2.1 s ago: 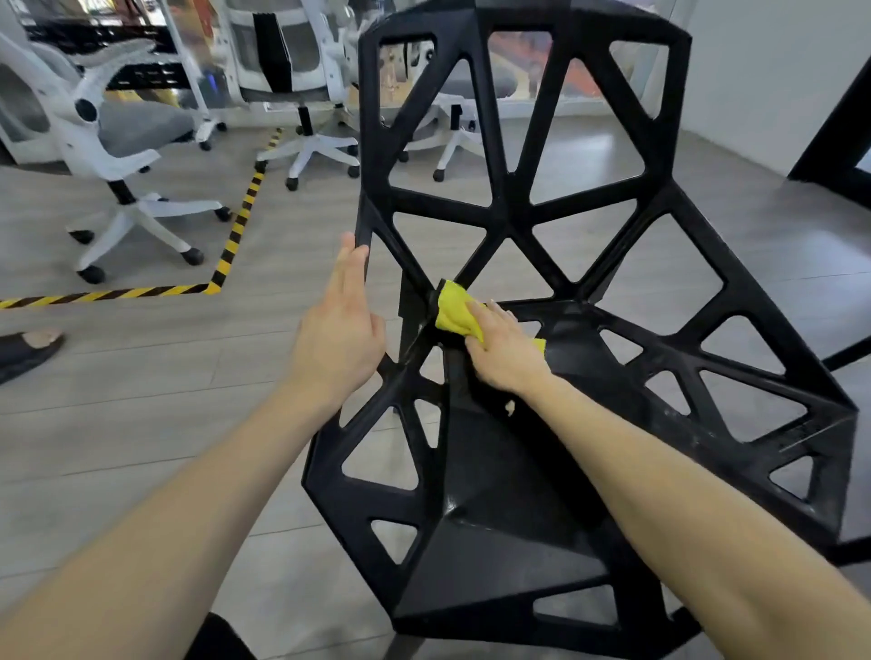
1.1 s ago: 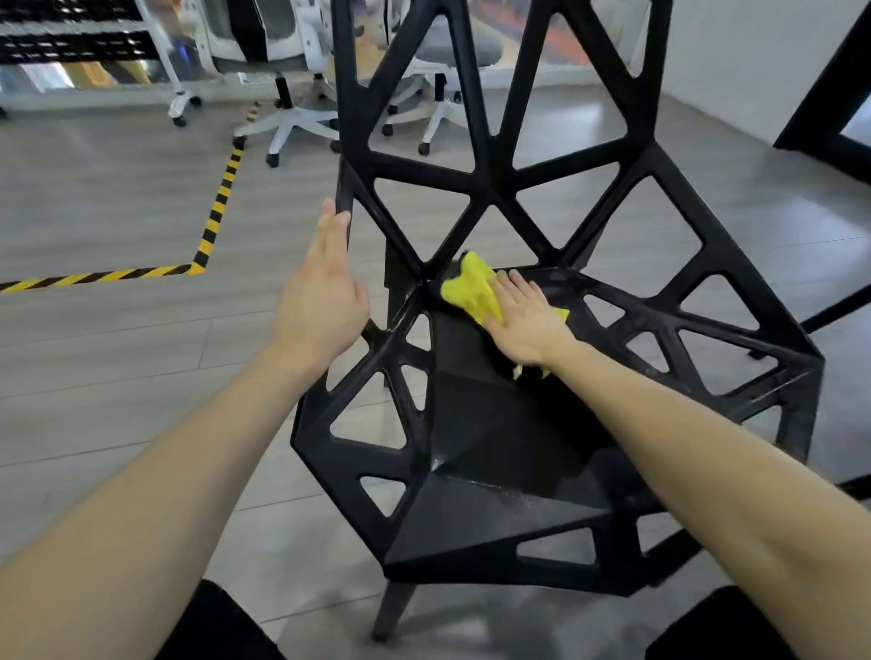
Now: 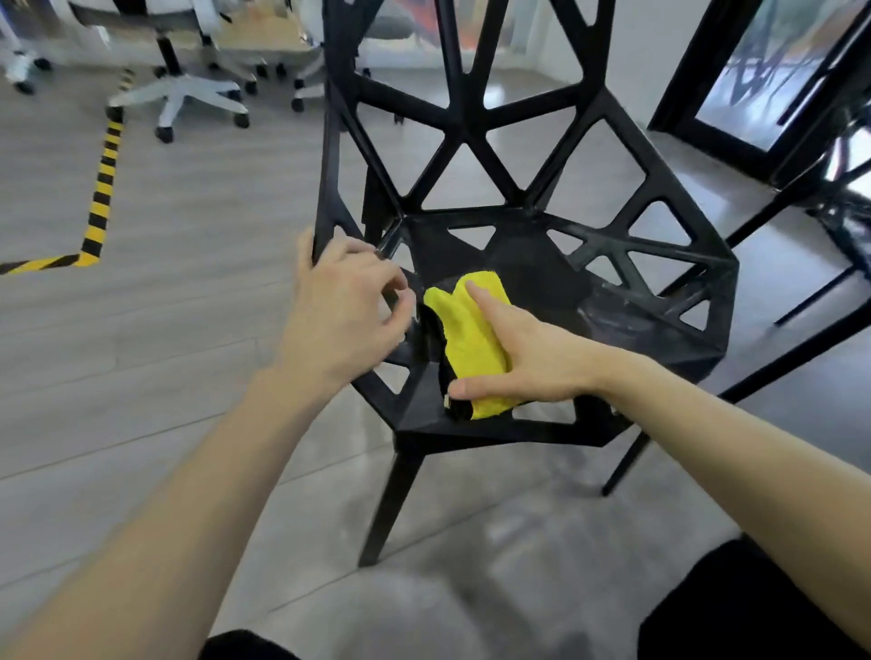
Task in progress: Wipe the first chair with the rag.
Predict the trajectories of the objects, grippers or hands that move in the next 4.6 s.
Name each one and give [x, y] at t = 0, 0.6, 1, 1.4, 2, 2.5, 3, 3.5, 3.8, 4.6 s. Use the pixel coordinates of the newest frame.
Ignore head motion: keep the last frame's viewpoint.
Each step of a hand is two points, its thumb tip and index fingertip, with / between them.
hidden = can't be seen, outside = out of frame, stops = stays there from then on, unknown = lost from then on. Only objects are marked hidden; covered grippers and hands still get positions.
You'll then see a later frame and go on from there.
yellow rag with black trim: [471, 340] [515, 301] [514, 176] [500, 341] [504, 332] [548, 390] [571, 396] [608, 389] [471, 392] [656, 341]
black lattice chair: [497, 252] [512, 249] [512, 249] [512, 249] [502, 250] [497, 261] [490, 269] [490, 268] [497, 267] [488, 256]
left hand: [405, 296]/[394, 301] [474, 322]/[476, 326] [453, 115]/[457, 110] [447, 302]/[421, 303] [364, 308]/[346, 334] [371, 316]/[352, 335] [395, 342]/[386, 343] [378, 322]/[360, 351] [368, 316]/[357, 352] [507, 326]/[484, 307]
right hand: [452, 387]/[467, 281] [558, 277]/[553, 278] [588, 113]/[573, 108] [502, 314]/[509, 310] [461, 332]/[478, 293] [514, 398]/[541, 344] [533, 413]/[569, 355] [567, 390]/[596, 344] [402, 422]/[421, 353] [644, 374]/[633, 315]

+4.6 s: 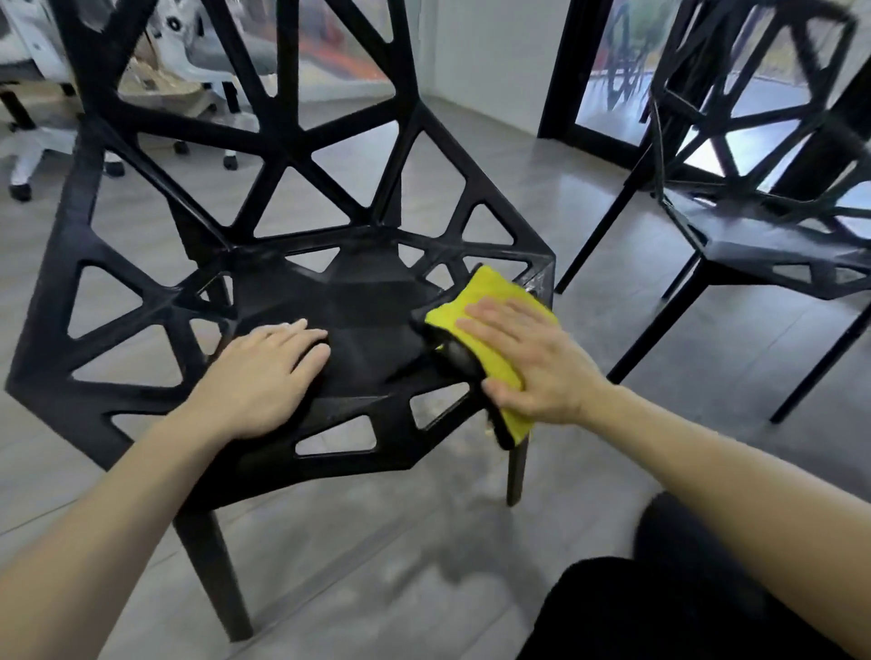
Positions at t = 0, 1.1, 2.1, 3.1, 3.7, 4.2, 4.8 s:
yellow rag with black trim: [487, 340] [419, 299] [461, 314] [427, 301] [423, 310] [393, 291] [359, 430]
black lattice chair: [320, 279] [309, 278] [325, 284] [326, 284] [324, 283] [320, 284] [332, 293]
left hand: [327, 350]/[323, 333] [319, 361]/[332, 335] [357, 325]/[340, 289] [359, 329]/[331, 292] [359, 331]/[327, 293] [342, 327]/[327, 297] [335, 337]/[340, 324]
right hand: [481, 375]/[464, 317] [378, 314]/[390, 279] [418, 315]/[437, 278] [387, 322]/[399, 288] [383, 323]/[392, 287] [345, 307]/[360, 273] [325, 457]/[348, 379]

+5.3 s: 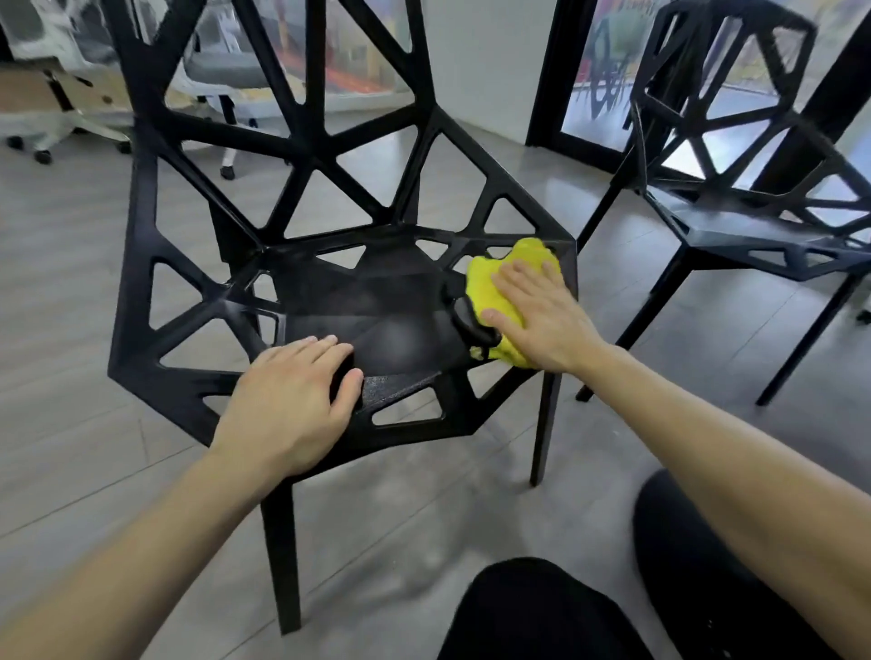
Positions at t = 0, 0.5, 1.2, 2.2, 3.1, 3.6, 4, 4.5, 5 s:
yellow rag with black trim: [506, 299] [443, 328] [373, 279] [270, 326] [175, 155] [164, 120] [199, 124] [176, 112] [184, 215]
black lattice chair: [354, 272] [344, 285] [329, 270] [336, 248] [347, 221] [351, 212] [355, 216] [364, 216] [361, 231]
left hand: [355, 372]/[345, 357] [276, 396]/[272, 383] [198, 369]/[196, 330] [126, 259]/[157, 251] [116, 256]/[171, 258] [113, 251]/[168, 253] [132, 257]/[173, 265] [130, 254]/[174, 261] [118, 261]/[162, 259]
right hand: [482, 309]/[497, 275] [415, 334]/[415, 298] [339, 291]/[361, 258] [261, 356]/[243, 296] [201, 200]/[165, 149] [191, 153]/[155, 111] [219, 119]/[195, 93] [197, 141]/[166, 100] [209, 248]/[161, 209]

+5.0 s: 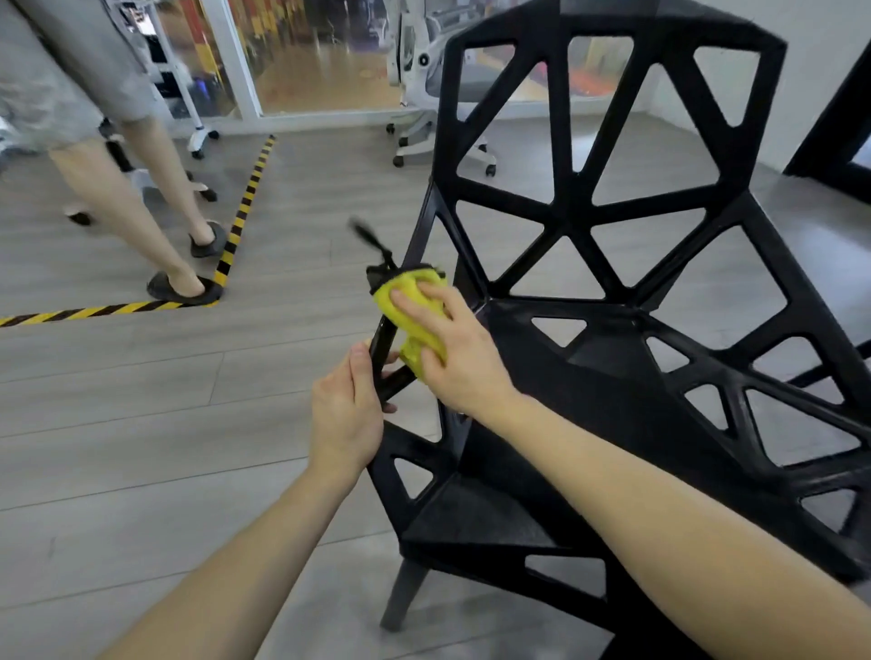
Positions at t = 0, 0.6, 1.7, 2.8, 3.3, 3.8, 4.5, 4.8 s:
yellow rag with black trim: [411, 310] [487, 370] [357, 400] [414, 504] [414, 498] [553, 407] [457, 410] [450, 369]
black lattice chair: [578, 354] [586, 359] [569, 368] [574, 373] [578, 377] [585, 373] [586, 359] [584, 361]
left hand: [351, 346]/[381, 339] [348, 342]/[400, 363] [350, 437]/[357, 429] [317, 395]/[348, 396] [353, 378]/[361, 416] [350, 386]/[355, 422] [370, 332]/[393, 370] [368, 334]/[390, 372]
right hand: [424, 346]/[394, 301] [485, 374]/[477, 347] [390, 436]/[339, 414] [449, 532]/[399, 511] [429, 570]/[376, 523] [542, 438]/[531, 413] [482, 452]/[442, 397] [457, 412]/[432, 352]

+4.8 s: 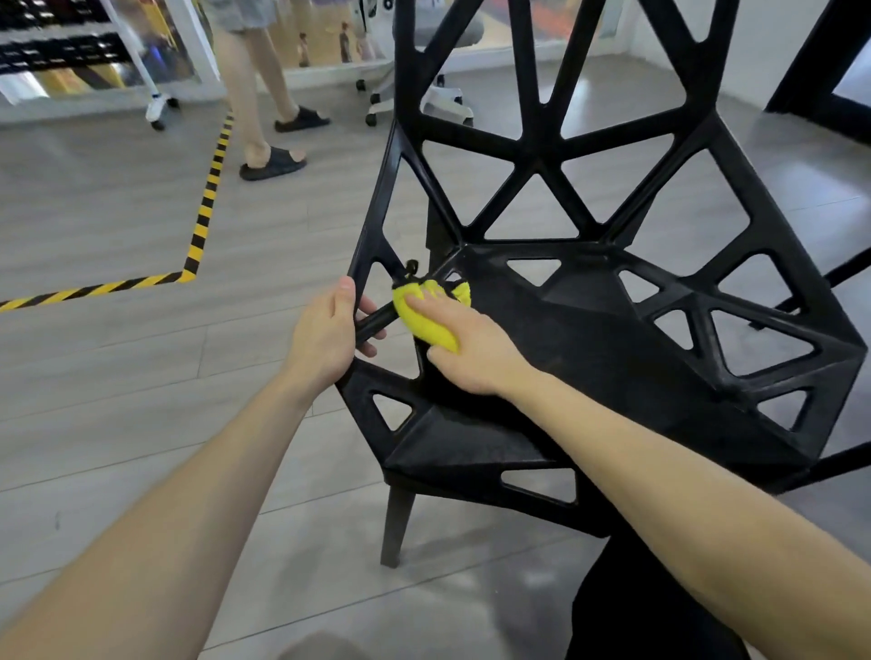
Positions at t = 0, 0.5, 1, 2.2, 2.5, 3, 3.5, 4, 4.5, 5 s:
yellow rag with black trim: [427, 310] [469, 280] [486, 339] [612, 390] [467, 429] [411, 446] [605, 505] [698, 447] [556, 438] [626, 308]
black lattice chair: [558, 293] [556, 292] [554, 290] [531, 301] [532, 303] [521, 304] [523, 307] [550, 317] [576, 320] [556, 312]
left hand: [343, 280]/[369, 319] [343, 281]/[369, 318] [349, 280]/[374, 313] [342, 287]/[371, 331] [346, 293]/[378, 339] [343, 313]/[366, 343] [322, 340]/[362, 352] [430, 391]/[448, 402] [480, 346]/[444, 360] [452, 307]/[406, 309]
right hand: [437, 351]/[409, 295] [476, 317]/[455, 279] [475, 373]/[473, 346] [579, 412]/[584, 402] [458, 484]/[470, 419] [374, 503]/[391, 422] [560, 541]/[595, 472] [679, 484]/[682, 431] [555, 483]/[534, 423] [602, 335]/[599, 323]

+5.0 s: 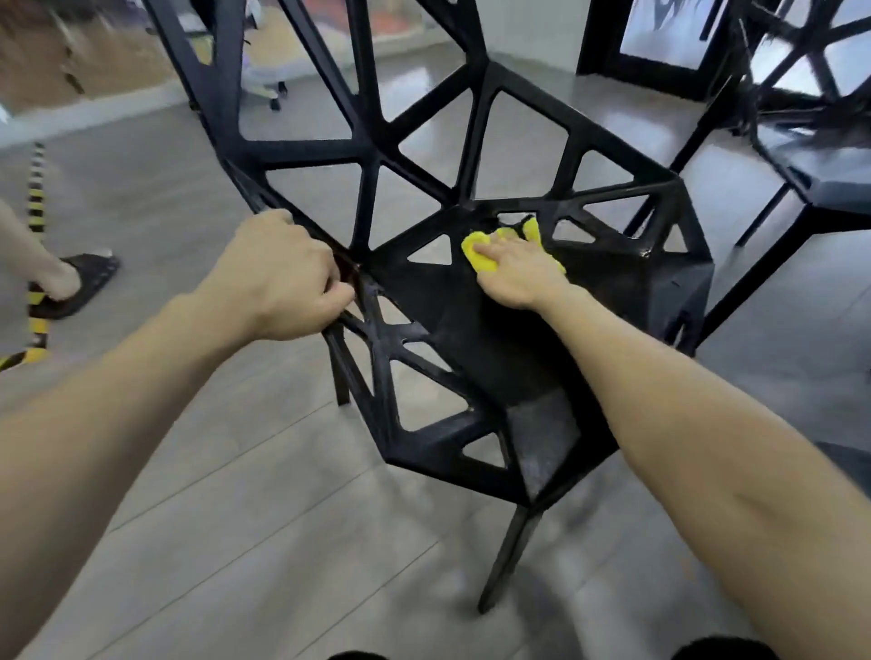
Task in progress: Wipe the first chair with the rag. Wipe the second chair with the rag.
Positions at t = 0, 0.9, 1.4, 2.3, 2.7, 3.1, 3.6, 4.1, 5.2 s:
yellow rag with black trim: [501, 248] outside hidden hidden hidden hidden hidden hidden hidden
black lattice chair: [442, 265] [413, 195] [663, 159] outside stops
left hand: [336, 276]/[290, 292] [414, 465]/[307, 471] unknown
right hand: [488, 276]/[483, 269] outside unknown

